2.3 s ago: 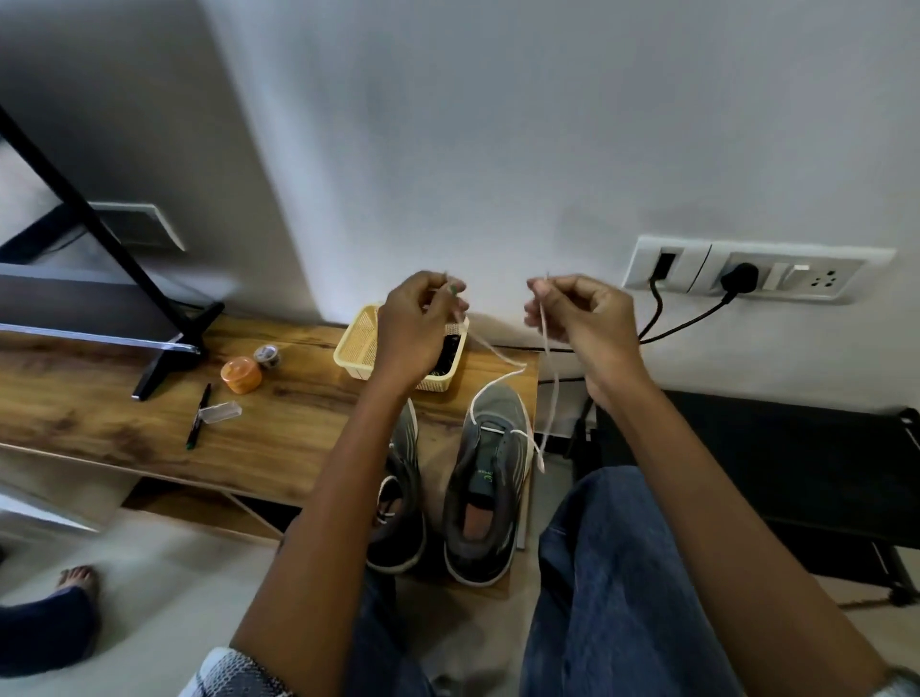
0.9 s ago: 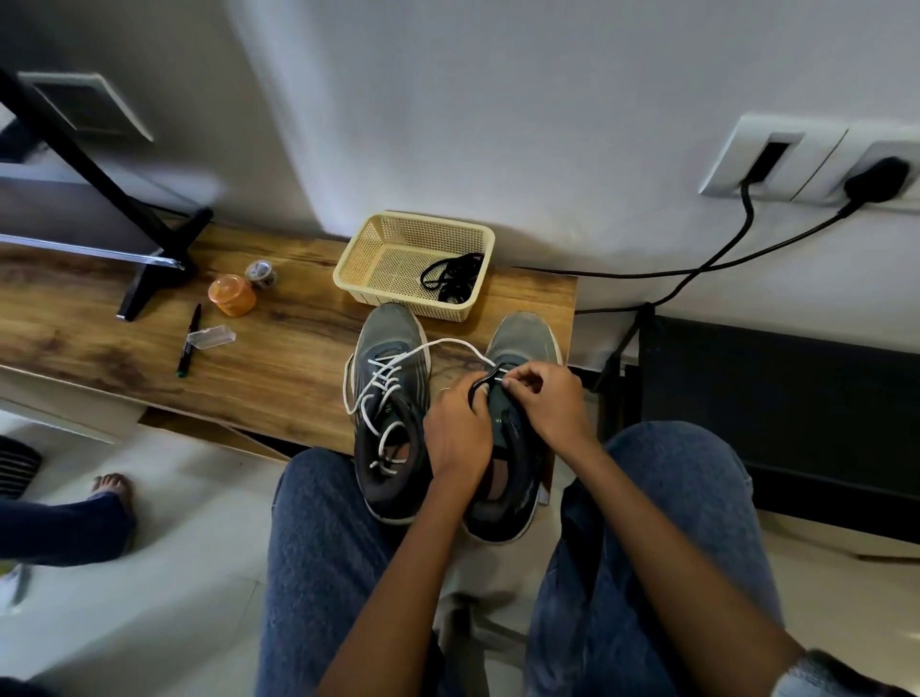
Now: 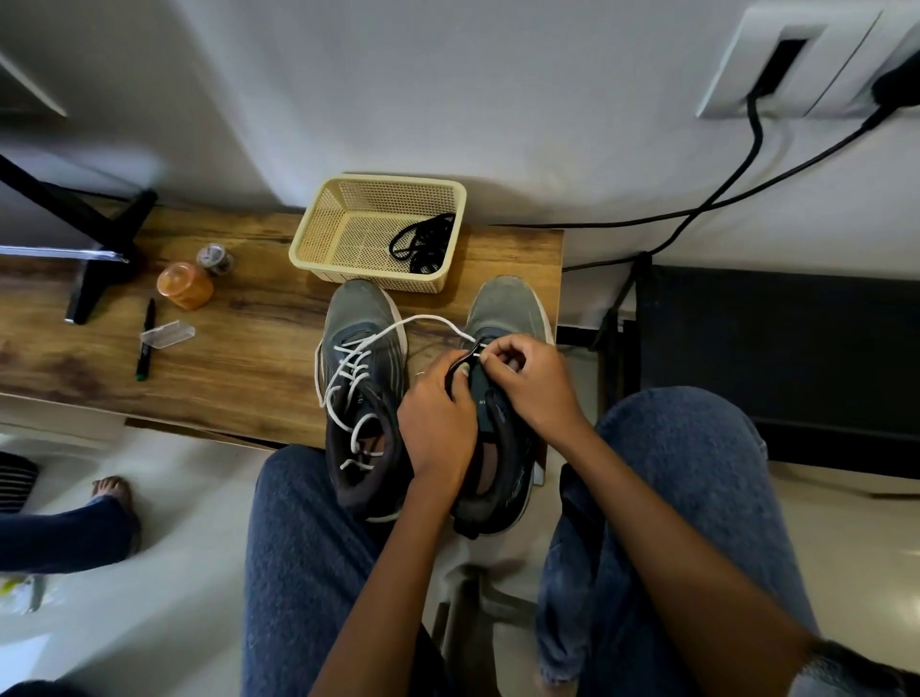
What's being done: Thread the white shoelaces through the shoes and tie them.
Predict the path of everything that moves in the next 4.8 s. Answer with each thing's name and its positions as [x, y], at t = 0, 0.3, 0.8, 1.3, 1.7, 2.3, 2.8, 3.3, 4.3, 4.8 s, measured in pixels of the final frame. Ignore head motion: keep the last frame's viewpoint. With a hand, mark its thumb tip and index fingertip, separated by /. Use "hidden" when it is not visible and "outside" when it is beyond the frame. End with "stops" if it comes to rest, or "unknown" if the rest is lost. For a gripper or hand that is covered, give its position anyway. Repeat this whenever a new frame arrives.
grey sneaker: [502, 407] [502, 405] [497, 408] [490, 407] [489, 408] [478, 410] [481, 410] [481, 411] [486, 415] [490, 421]
white shoelace: [474, 342] [475, 342] [469, 347] [468, 348] [467, 348] [462, 350] [463, 348] [461, 350] [451, 354] [473, 359]
left hand: [457, 365]/[463, 348] [459, 368]/[465, 349] [463, 376]/[459, 359] [463, 381]/[461, 363] [465, 385]/[466, 364] [462, 388]/[461, 367] [468, 383]/[463, 364] [445, 362]/[459, 351] [368, 329]/[381, 323] [449, 343]/[456, 341]

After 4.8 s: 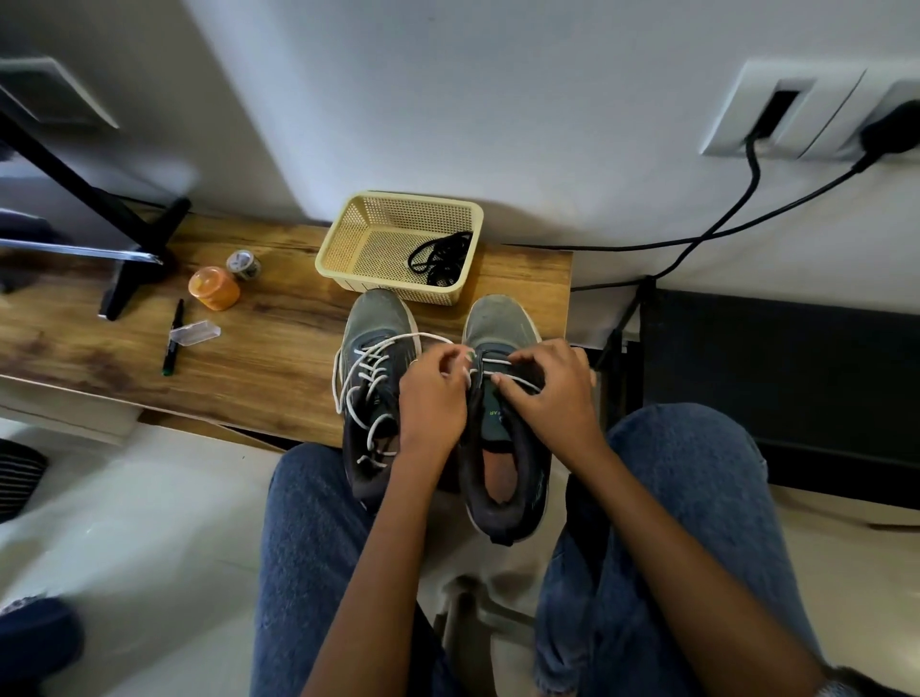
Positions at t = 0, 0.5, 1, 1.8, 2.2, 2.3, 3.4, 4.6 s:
white shoelace: [486, 366] [477, 367] [493, 365] [474, 362] [467, 361] [467, 360] [472, 353] [451, 348]
left hand: [464, 351]/[470, 349] [404, 341]/[408, 345] [462, 365]/[467, 365] [460, 366]/[460, 369] [439, 360]/[434, 370] [437, 350]/[432, 365] [381, 148]/[383, 146] [509, 364]/[514, 366]
right hand: [493, 374]/[508, 362] [508, 399]/[525, 402] [505, 407]/[515, 386] [511, 406]/[517, 390] [521, 398]/[524, 392] [518, 399]/[524, 393] [514, 403]/[521, 394] [527, 392]/[521, 368]

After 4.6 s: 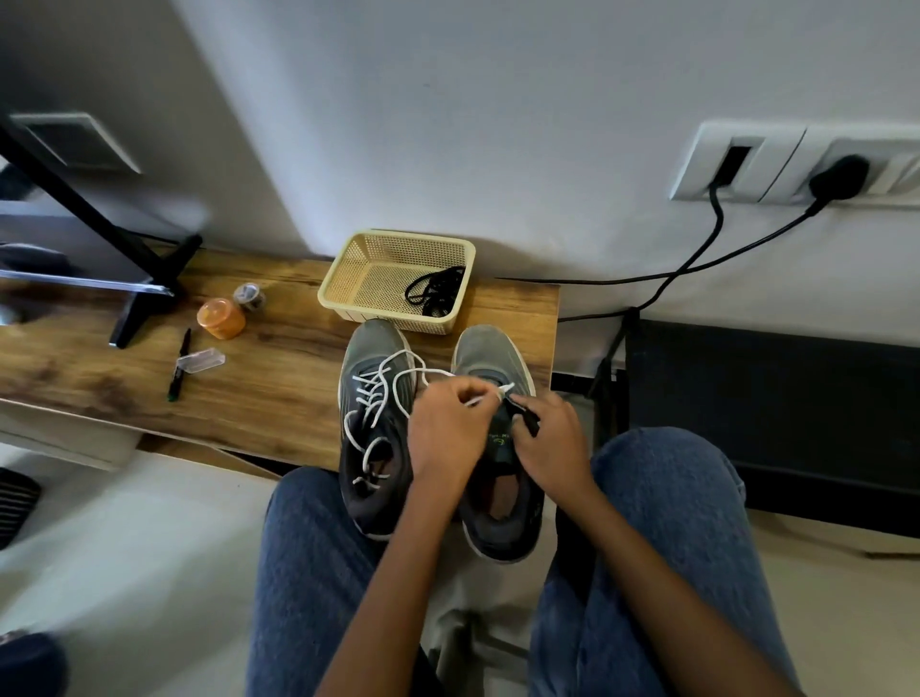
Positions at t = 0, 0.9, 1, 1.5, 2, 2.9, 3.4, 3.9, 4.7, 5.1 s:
white shoelace: [443, 374] [452, 384] [453, 384] [451, 385] [451, 386] [452, 387] [457, 388] [474, 390] [475, 393] [493, 389]
left hand: [497, 389]/[501, 391] [495, 394]/[496, 395] [493, 392]/[494, 394] [494, 401]/[499, 400] [496, 403]/[501, 406] [502, 400]/[505, 403] [496, 398]/[499, 395] [525, 413]/[506, 410] [510, 419]/[501, 420] [501, 423]/[501, 427]
right hand: [516, 416]/[511, 394] [524, 412]/[510, 396] [523, 411]/[510, 397] [523, 413]/[507, 397] [522, 412]/[506, 396] [518, 417]/[507, 410] [516, 401]/[510, 401] [536, 389]/[533, 395] [514, 395]/[511, 394] [592, 371]/[592, 368]

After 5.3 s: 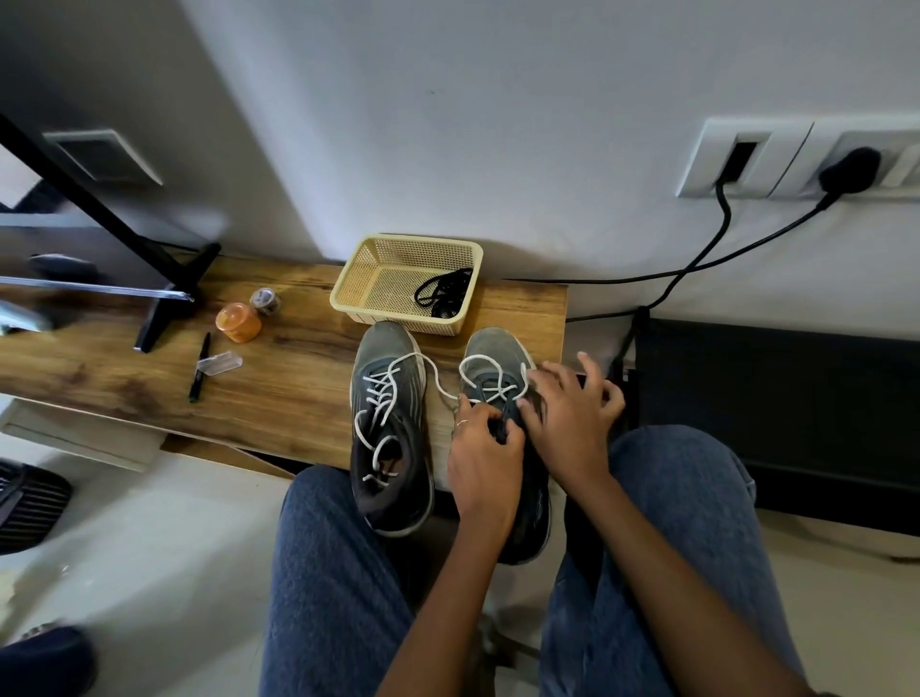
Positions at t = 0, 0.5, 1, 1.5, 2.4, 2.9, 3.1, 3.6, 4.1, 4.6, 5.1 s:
white shoelace: [496, 387] [496, 387] [503, 392] [504, 395] [469, 401] [486, 394] [471, 398] [465, 401] [474, 398] stops
left hand: [509, 419]/[505, 420] [511, 420]/[504, 422] [503, 423]/[497, 423] [498, 406]/[499, 418] [481, 421]/[465, 408] [479, 424]/[465, 410] [468, 420]/[468, 412] [454, 424]/[464, 447] [454, 426]/[464, 447] [456, 424]/[468, 440] [464, 421]/[466, 412]
right hand: [525, 396]/[530, 373] [524, 401]/[526, 396] [608, 365]/[606, 364] [594, 344]/[589, 341] [511, 270]/[496, 227] [520, 348]/[500, 343] [499, 381]/[488, 365] [475, 390]/[484, 383] [481, 410]/[491, 400] [476, 410]/[482, 406] [487, 413]/[508, 412]

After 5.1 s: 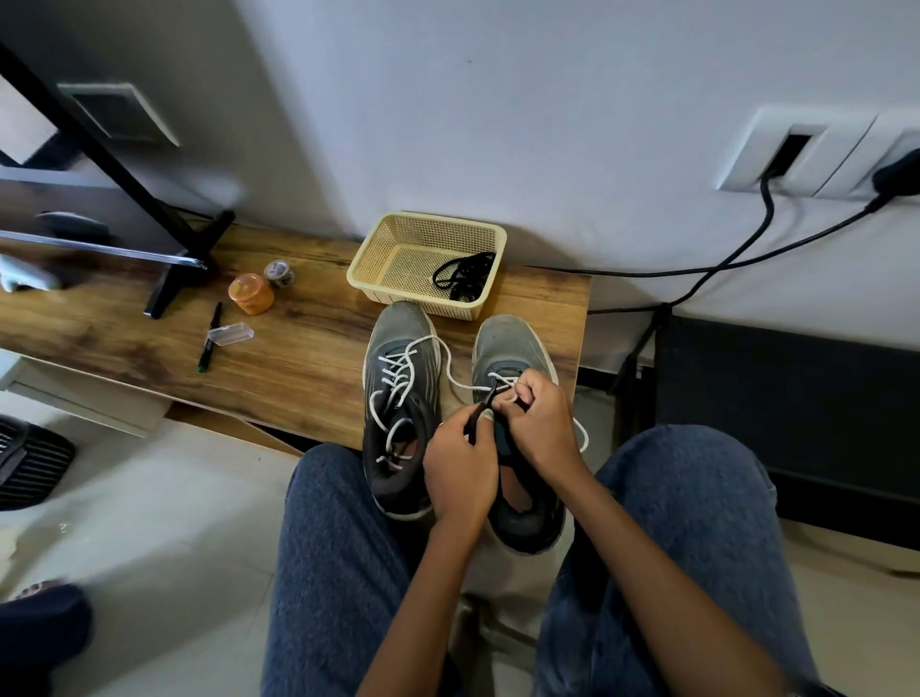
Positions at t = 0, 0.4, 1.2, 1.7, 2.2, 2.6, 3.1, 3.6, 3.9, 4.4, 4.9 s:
left hand: [481, 408]/[483, 399] [459, 405]/[482, 402] [464, 393]/[469, 397] [364, 383]/[363, 379] [481, 400]/[486, 388] [458, 387]/[455, 387] [480, 412]/[486, 393] [437, 403]/[431, 403] [474, 401]/[469, 408] [475, 380]/[469, 398] [477, 315]/[489, 335]
right hand: [504, 402]/[528, 402] [509, 403]/[524, 395] [502, 396]/[515, 389] [535, 434]/[543, 430] [533, 435]/[541, 427] [538, 433]/[546, 432] [536, 433]/[546, 436] [536, 432]/[548, 439] stops

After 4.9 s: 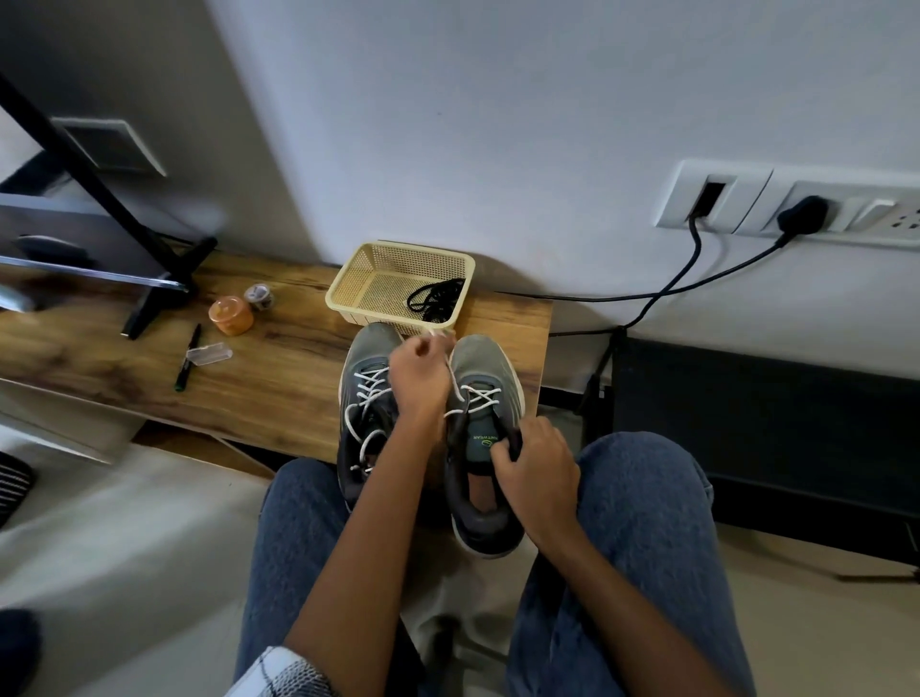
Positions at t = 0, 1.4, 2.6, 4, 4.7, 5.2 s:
white shoelace: [469, 400] [475, 395] [426, 409] [404, 429] [432, 406] [482, 407]
left hand: [445, 332]/[456, 350] [483, 406]/[484, 401] [486, 407]/[484, 407] [481, 418]/[479, 412] [492, 425]/[490, 407] [498, 435]/[480, 422]
right hand: [503, 439]/[516, 445] [507, 427]/[497, 425] [504, 430]/[494, 432] [507, 416]/[493, 438] [501, 410]/[496, 415] [559, 388]/[552, 388]

